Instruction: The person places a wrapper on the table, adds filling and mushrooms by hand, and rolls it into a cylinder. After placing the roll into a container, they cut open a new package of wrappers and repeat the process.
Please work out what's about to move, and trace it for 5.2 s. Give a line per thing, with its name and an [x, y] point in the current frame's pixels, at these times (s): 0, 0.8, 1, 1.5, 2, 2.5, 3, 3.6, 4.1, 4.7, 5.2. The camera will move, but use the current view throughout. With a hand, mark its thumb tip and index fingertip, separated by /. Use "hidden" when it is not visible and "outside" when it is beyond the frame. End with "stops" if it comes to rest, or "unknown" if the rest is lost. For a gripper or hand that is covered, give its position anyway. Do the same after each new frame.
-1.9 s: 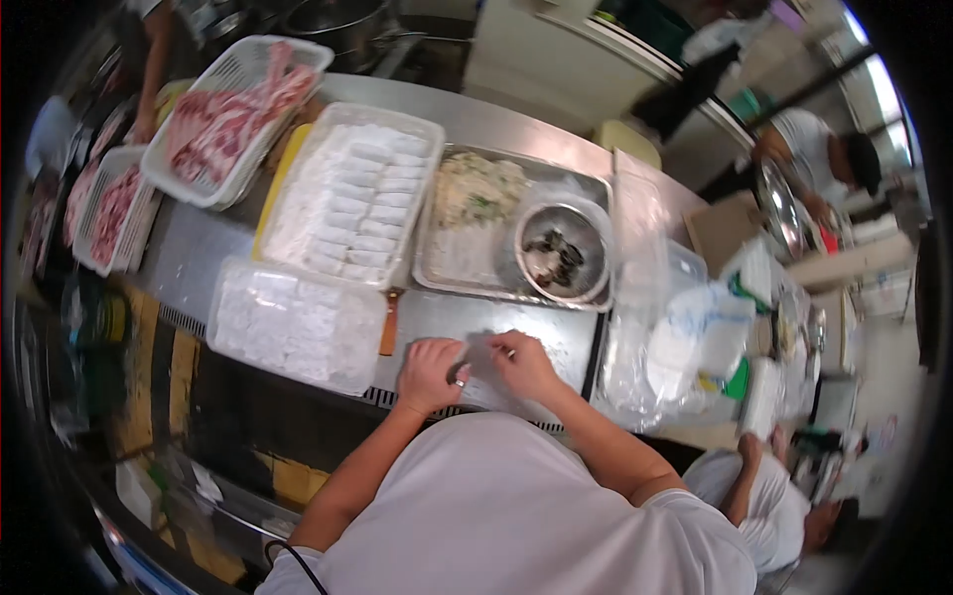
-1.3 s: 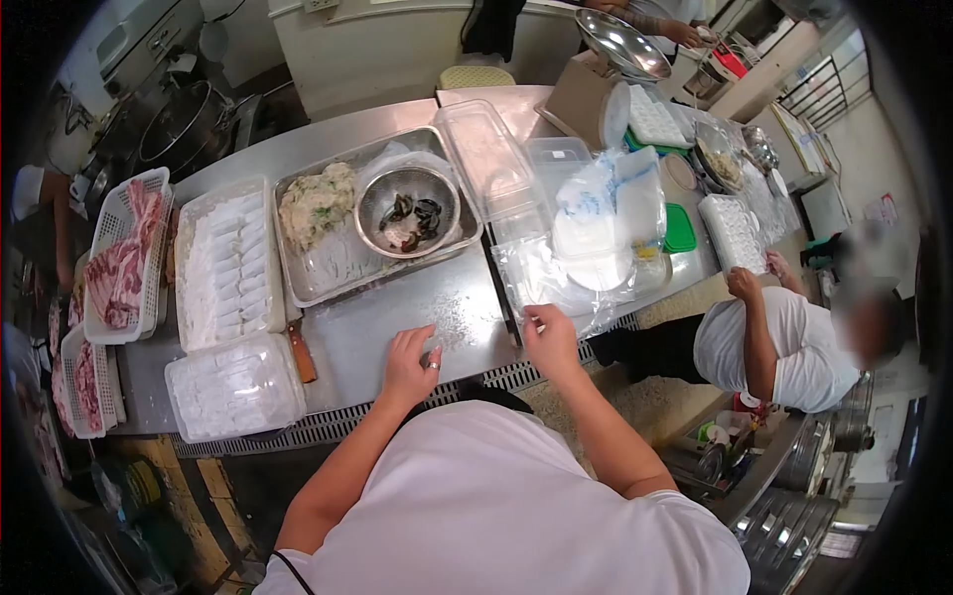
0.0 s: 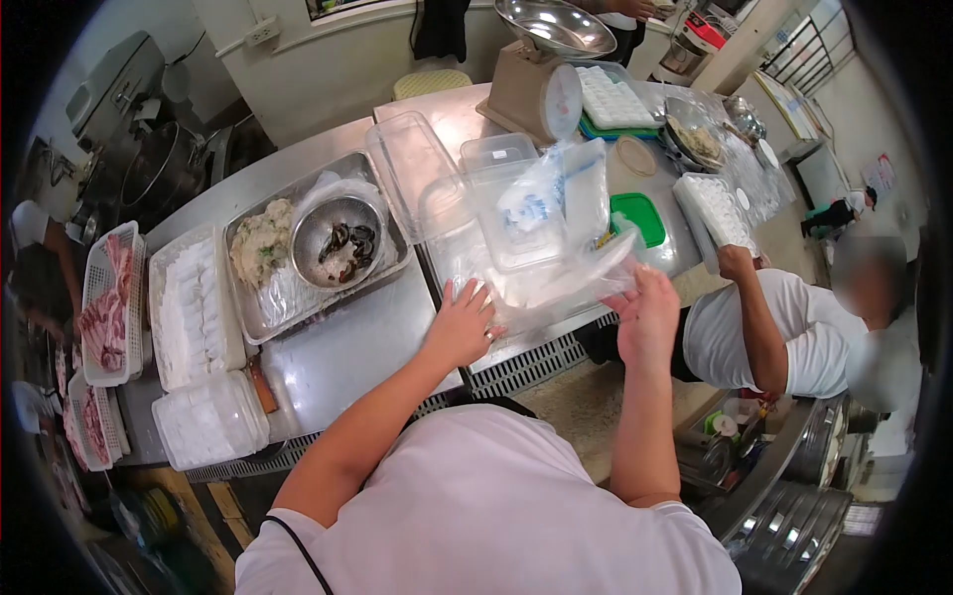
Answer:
stack of round white wrappers in plastic: [581, 278] [378, 334] [364, 350] [394, 352] [484, 305] [457, 307] [451, 299] stops
knife with wooden handle: [258, 370] [258, 370] [258, 370] [258, 370] [258, 370] [258, 370] [258, 370] [269, 369] [394, 385] [420, 363] [404, 348]
left hand: [498, 330]/[491, 306] [323, 352]/[336, 341] [312, 373]/[322, 364] [327, 349]/[335, 343] [405, 349]/[415, 347] [401, 348]/[389, 334] [350, 401]/[342, 389] [322, 432]/[320, 421] [366, 405]/[361, 385] [406, 371]/[392, 337] [381, 358]/[372, 327]
right hand: [642, 264]/[630, 263] [437, 290]/[439, 299] [411, 308]/[414, 317] [421, 353]/[424, 336] [502, 314]/[499, 304] [488, 345]/[503, 353] [268, 379]/[280, 366] [269, 389]/[280, 377] [407, 420]/[409, 402] [446, 402]/[444, 384] [431, 384]/[426, 355]

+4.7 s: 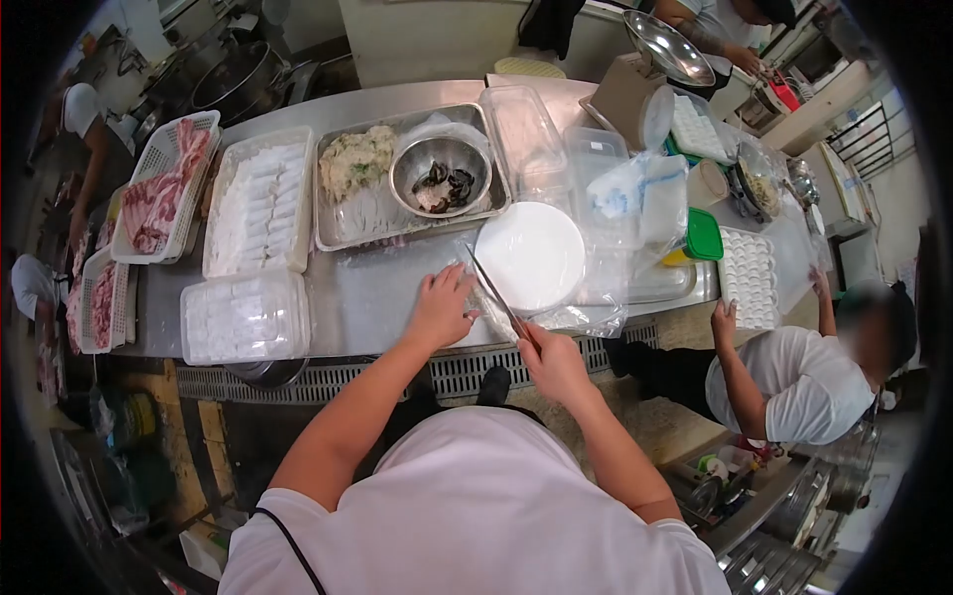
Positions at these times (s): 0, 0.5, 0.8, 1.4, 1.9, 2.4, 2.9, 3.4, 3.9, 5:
stack of round white wrappers in plastic: [530, 257] [530, 257] [530, 257] [530, 257] [530, 257] [530, 257] [530, 257] [518, 264] [515, 260] [586, 234]
knife with wooden handle: [502, 302] [484, 288] [484, 294] [504, 329] [567, 387] [358, 298] [316, 284] stops
left hand: [474, 313]/[471, 277] [453, 295]/[452, 263] [450, 292]/[451, 262] [442, 291]/[462, 265] [435, 285]/[452, 254] [333, 347]/[322, 324] [356, 329]/[353, 311] [455, 279]/[442, 258] [474, 270]/[469, 265] [532, 264]/[529, 265]
right hand: [522, 341]/[521, 326] [505, 325]/[505, 298] [514, 344]/[509, 310] [530, 383]/[526, 340] [585, 421]/[575, 382] [359, 320]/[360, 296] [406, 300]/[409, 275] [507, 297]/[512, 274] [498, 267]/[499, 269] [561, 278]/[559, 264]

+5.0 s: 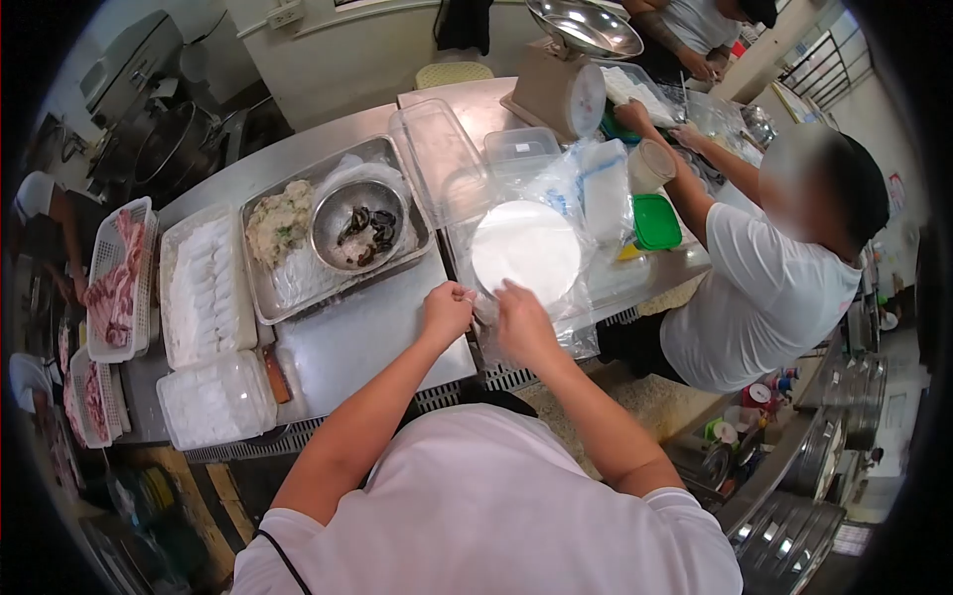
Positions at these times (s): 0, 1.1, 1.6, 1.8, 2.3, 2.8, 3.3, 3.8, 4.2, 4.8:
white spring roll wrapper: hidden [457, 317] [344, 344] [348, 344] [351, 339] [350, 340] [339, 339] stops
left hand: [471, 294]/[468, 295] [424, 325]/[412, 312] [338, 400]/[321, 376] [339, 397]/[336, 388] [337, 380]/[329, 382] [339, 384]/[328, 377] stops
right hand: [498, 310]/[495, 294] [439, 374]/[433, 366] [375, 388]/[368, 384] [376, 386]/[372, 381] [375, 366]/[380, 353] [395, 389]/[393, 358] [278, 280]/[277, 267] [290, 275]/[289, 274] [271, 310]/[277, 309] [267, 311]/[274, 310]

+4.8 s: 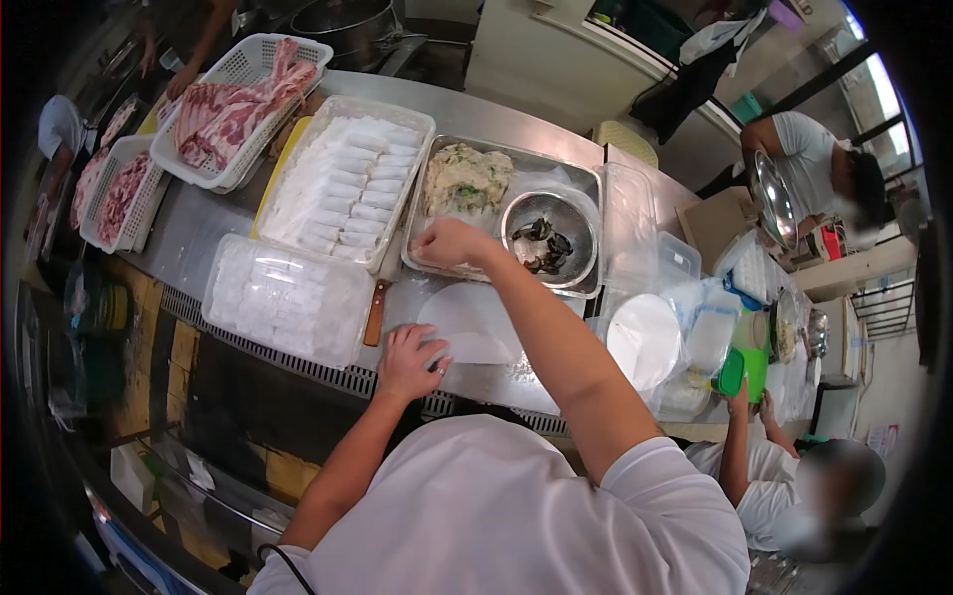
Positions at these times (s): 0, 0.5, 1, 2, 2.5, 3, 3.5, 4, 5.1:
portion of pale filling: hidden [480, 320] [465, 350] [467, 348] [467, 348] [467, 348] [467, 348] [467, 348] [474, 356]
dark mushroom piece: hidden hidden hidden hidden hidden [563, 240] [483, 331] [472, 348] [477, 349]
right hand: [422, 254]/[425, 257] [476, 311]/[464, 312] [459, 351]/[460, 347] [566, 246]/[562, 239] [565, 258]/[561, 254] [577, 253]/[576, 248] [482, 339]/[480, 327] [487, 347]/[483, 339] [491, 360]/[495, 359]

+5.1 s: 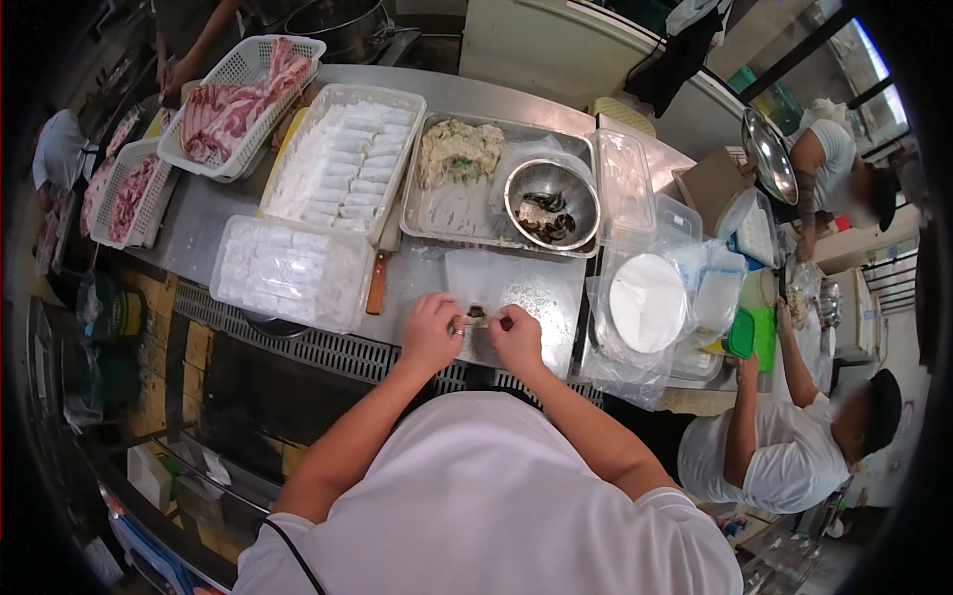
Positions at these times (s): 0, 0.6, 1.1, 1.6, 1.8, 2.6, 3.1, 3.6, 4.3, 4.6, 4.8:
white spring roll wrapper: [475, 287] [474, 288] [474, 320] stops
left hand: [459, 320]/[457, 315] [463, 332]/[467, 298] [458, 368]/[474, 341] [469, 340]/[468, 333] [469, 330]/[466, 328] [470, 330]/[482, 312] [470, 332]/[478, 313] [470, 333]/[480, 318] [469, 332]/[480, 318] [468, 327]/[478, 312] [467, 324]/[477, 306]
right hand: [492, 322]/[496, 321] [481, 330]/[477, 319] [489, 373]/[484, 345] [485, 343]/[485, 333] [482, 350]/[479, 336] [485, 329]/[486, 314] [480, 269]/[491, 247] [418, 247]/[411, 231] [520, 317]/[493, 295] [484, 341]/[479, 321] [485, 328]/[481, 313]

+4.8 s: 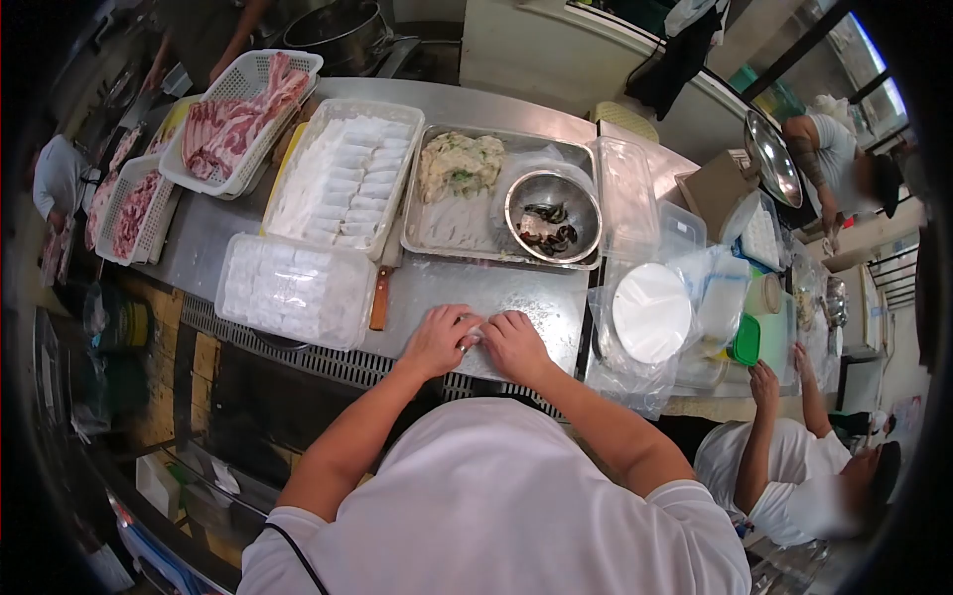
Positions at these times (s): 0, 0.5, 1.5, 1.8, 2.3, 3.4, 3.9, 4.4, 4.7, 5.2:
white spring roll wrapper: [476, 333] [478, 314] [417, 202] [373, 111] [354, 119] hidden hidden hidden hidden hidden
white spring roll wrapper: hidden hidden hidden hidden hidden hidden hidden [626, 321] [519, 314] [478, 308]
left hand: [470, 338]/[479, 321] [471, 315]/[476, 299] [448, 316]/[438, 295] [443, 319]/[439, 301] [442, 319]/[439, 302] [561, 340]/[568, 325] [555, 352]/[562, 337] [512, 355]/[519, 333] [475, 339]/[496, 327] [448, 345]/[450, 334]
right hand: [488, 343]/[483, 328] [485, 330]/[489, 305] [414, 214]/[408, 206] [369, 123]/[373, 113] [366, 117]/[353, 114] [604, 356]/[603, 343] [631, 340]/[634, 332] [590, 344]/[596, 337] [506, 368]/[506, 357] [512, 350]/[516, 348]

